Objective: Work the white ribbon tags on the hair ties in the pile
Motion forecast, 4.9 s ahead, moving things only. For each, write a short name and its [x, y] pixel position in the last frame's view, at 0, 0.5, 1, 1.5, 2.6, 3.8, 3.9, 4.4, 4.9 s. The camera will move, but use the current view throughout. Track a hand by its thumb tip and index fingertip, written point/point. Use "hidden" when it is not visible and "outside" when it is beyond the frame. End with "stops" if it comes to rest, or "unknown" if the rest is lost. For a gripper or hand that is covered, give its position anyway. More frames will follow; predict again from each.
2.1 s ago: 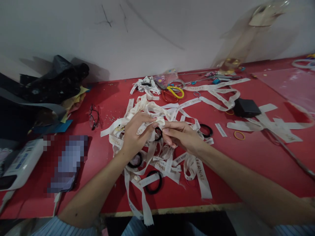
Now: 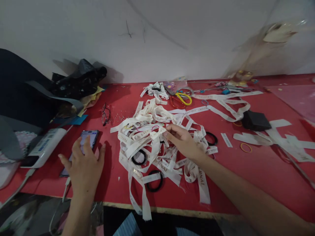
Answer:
white ribbon bow on black hair tie: [158, 133] [159, 133] [164, 127] [167, 129] [168, 129] [171, 126] [171, 126] [166, 127] [167, 127]
left hand: [105, 149]/[90, 133] [149, 142]/[153, 132] [163, 121]/[164, 124] [165, 126]/[165, 126] [164, 126]/[163, 131] [168, 131]/[164, 130] [169, 131]/[164, 132] [161, 124]/[158, 129] [162, 126]/[157, 133]
right hand: [164, 131]/[167, 137] [164, 131]/[167, 137] [167, 128]/[168, 133] [170, 127]/[169, 128] [170, 128]/[171, 134] [176, 123]/[176, 124] [176, 123]/[176, 124] [171, 126]/[172, 125] [173, 126]/[171, 122]

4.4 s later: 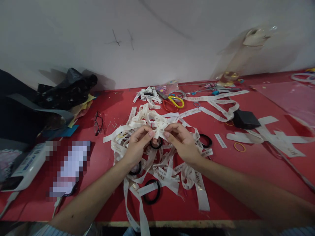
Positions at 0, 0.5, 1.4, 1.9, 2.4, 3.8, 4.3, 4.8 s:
white ribbon bow on black hair tie: [159, 134] [160, 134] [162, 134] [162, 134] [166, 133] [163, 131] [164, 132] [161, 133]
left hand: [154, 131]/[152, 136] [155, 133]/[151, 140] [158, 136]/[158, 134] [157, 135]/[151, 133] [162, 140]/[158, 138] [158, 136]/[156, 139] [159, 137]/[153, 139] [158, 134]/[156, 137]
right hand: [164, 132]/[166, 131] [166, 132]/[164, 128] [162, 137]/[164, 141] [163, 136]/[163, 139] [168, 132]/[166, 133] [162, 141]/[161, 141] [161, 141]/[163, 144] [165, 137]/[161, 138]

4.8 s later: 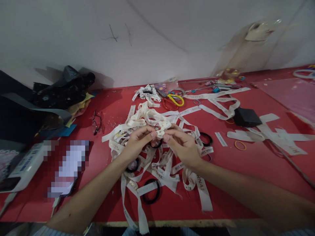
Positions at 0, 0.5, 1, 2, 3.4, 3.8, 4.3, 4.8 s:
left hand: [157, 133]/[156, 136] [160, 136]/[154, 139] [157, 133]/[155, 134] [158, 140]/[154, 137] [153, 136]/[156, 133] [153, 136]/[156, 135] [156, 139]/[158, 139] [156, 137]/[158, 136]
right hand: [164, 136]/[160, 137] [162, 137]/[158, 136] [162, 135]/[162, 137] [162, 142]/[161, 143] [164, 140]/[156, 132] [162, 139]/[156, 134] [163, 137]/[161, 137] [164, 138]/[158, 134]

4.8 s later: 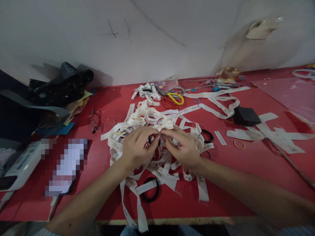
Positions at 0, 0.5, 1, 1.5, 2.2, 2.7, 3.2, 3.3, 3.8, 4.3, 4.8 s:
left hand: [156, 135]/[157, 135] [151, 134]/[154, 132] [155, 138]/[159, 138] [157, 140]/[161, 140] [157, 139]/[159, 140] [156, 139]/[158, 140] [156, 139]/[158, 139] [156, 139]/[158, 139] [156, 138]/[159, 137] [156, 133]/[155, 130] [159, 134]/[157, 135]
right hand: [164, 136]/[158, 133] [163, 143]/[153, 132] [163, 140]/[160, 138] [164, 137]/[163, 139] [164, 135]/[162, 138] [164, 136]/[163, 138] [165, 137]/[163, 138] [164, 137]/[163, 138] [163, 136]/[164, 136] [164, 133]/[164, 133] [162, 133]/[163, 131]

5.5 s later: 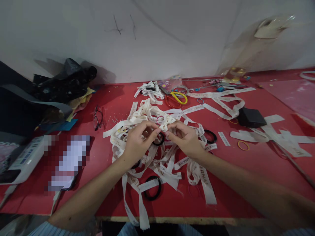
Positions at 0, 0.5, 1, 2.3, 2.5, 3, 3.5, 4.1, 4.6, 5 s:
left hand: [159, 130]/[158, 130] [158, 129]/[156, 131] [158, 127]/[157, 128] [164, 133]/[161, 137] [162, 132]/[159, 132] [162, 131]/[159, 133] [162, 131]/[159, 134] [159, 129]/[160, 129] [162, 130]/[161, 130] [159, 129]/[158, 129]
right hand: [165, 132]/[165, 130] [166, 130]/[166, 132] [166, 131]/[167, 133] [164, 135]/[166, 136] [162, 137]/[165, 135] [166, 133]/[167, 138] [163, 137]/[165, 142] [163, 137]/[161, 132] [161, 137]/[163, 140] [163, 134]/[165, 136]

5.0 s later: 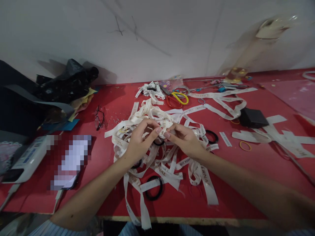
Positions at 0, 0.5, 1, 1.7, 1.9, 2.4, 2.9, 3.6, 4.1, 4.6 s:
left hand: [160, 129]/[159, 129] [166, 135]/[164, 134] [164, 133]/[163, 130] [163, 132]/[161, 131] [162, 130]/[160, 132] [159, 129]/[157, 134] [159, 129]/[158, 134] [160, 129]/[158, 134] [163, 132]/[163, 137] [166, 135]/[165, 139]
right hand: [165, 134]/[166, 136] [167, 131]/[168, 134] [165, 137]/[167, 135] [163, 137]/[162, 136] [165, 134]/[162, 133] [178, 121]/[174, 127] [167, 131]/[170, 128] [173, 125]/[173, 121] [168, 137]/[169, 137] [173, 128]/[174, 126]

